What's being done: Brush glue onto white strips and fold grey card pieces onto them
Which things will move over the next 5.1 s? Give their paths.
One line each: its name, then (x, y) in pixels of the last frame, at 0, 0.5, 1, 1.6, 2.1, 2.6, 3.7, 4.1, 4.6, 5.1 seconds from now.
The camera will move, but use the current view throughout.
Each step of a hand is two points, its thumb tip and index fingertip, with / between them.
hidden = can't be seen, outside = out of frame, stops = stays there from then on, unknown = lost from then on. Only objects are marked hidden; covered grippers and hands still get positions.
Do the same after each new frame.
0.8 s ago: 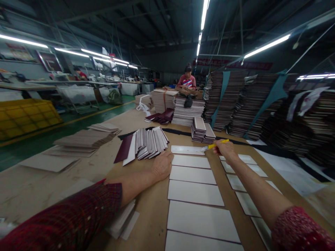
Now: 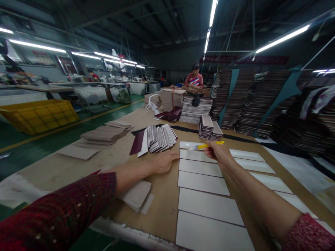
yellow-handled glue brush: (206, 146) (200, 150) (219, 151) (232, 151) (209, 159) (201, 162) (236, 163) (199, 159) (230, 163) (235, 161)
left hand: (171, 160)/(181, 160) (173, 163)/(182, 160) (172, 162)/(182, 160) (172, 162)/(182, 159) (172, 179)/(183, 179) (172, 179)/(182, 180) (172, 181)/(182, 178) (172, 181)/(182, 179) (171, 182)/(181, 178) (172, 181)/(184, 176)
right hand: (206, 141)/(205, 144) (197, 145)/(197, 148) (216, 146)/(215, 151) (231, 146)/(230, 150) (210, 156)/(209, 155) (199, 156)/(198, 160) (232, 157)/(231, 159) (199, 153)/(198, 156) (227, 156)/(227, 159) (234, 159)/(232, 158)

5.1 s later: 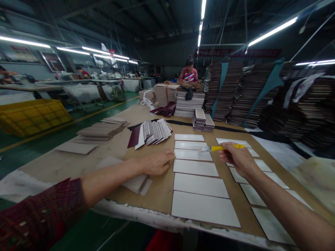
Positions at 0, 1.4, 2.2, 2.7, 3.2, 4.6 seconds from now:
yellow-handled glue brush: (222, 147) (227, 164) (245, 136) (236, 135) (239, 137) (252, 137)
left hand: (167, 168)/(178, 163) (168, 189)/(175, 181) (198, 154)/(205, 156) (211, 149)/(218, 150) (212, 149)/(217, 148) (212, 149)/(220, 149)
right hand: (221, 145)/(220, 145) (225, 160)/(225, 160) (246, 131)/(245, 133) (236, 131)/(235, 133) (238, 131)/(238, 134) (251, 132)/(250, 135)

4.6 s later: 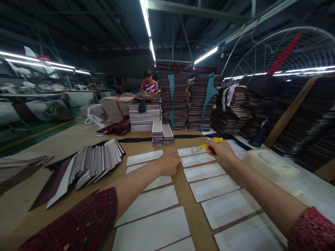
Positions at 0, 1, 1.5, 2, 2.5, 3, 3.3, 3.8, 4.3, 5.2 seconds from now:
yellow-handled glue brush: (207, 144) (211, 149) (218, 148) (215, 166) (206, 214) (159, 241) (154, 240) (188, 227) (211, 218) outside
left hand: (174, 168)/(182, 164) (175, 174)/(184, 169) (175, 174)/(184, 169) (165, 169)/(174, 165) outside outside outside outside outside outside
right hand: (205, 140)/(205, 142) (207, 145)/(209, 147) (215, 144)/(219, 145) unknown

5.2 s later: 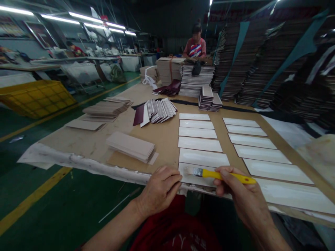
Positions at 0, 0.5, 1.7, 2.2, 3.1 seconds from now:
yellow-handled glue brush: (218, 175) (231, 178) (219, 179) (220, 182) (263, 195)
left hand: (178, 183)/(184, 179) (178, 182)/(183, 182) (177, 183)/(181, 186) (178, 182)/(182, 184) (178, 182)/(182, 183)
right hand: (220, 169)/(215, 172) (231, 171)/(227, 175) (220, 172)/(216, 177) (222, 176)/(217, 180) (266, 190)/(260, 192)

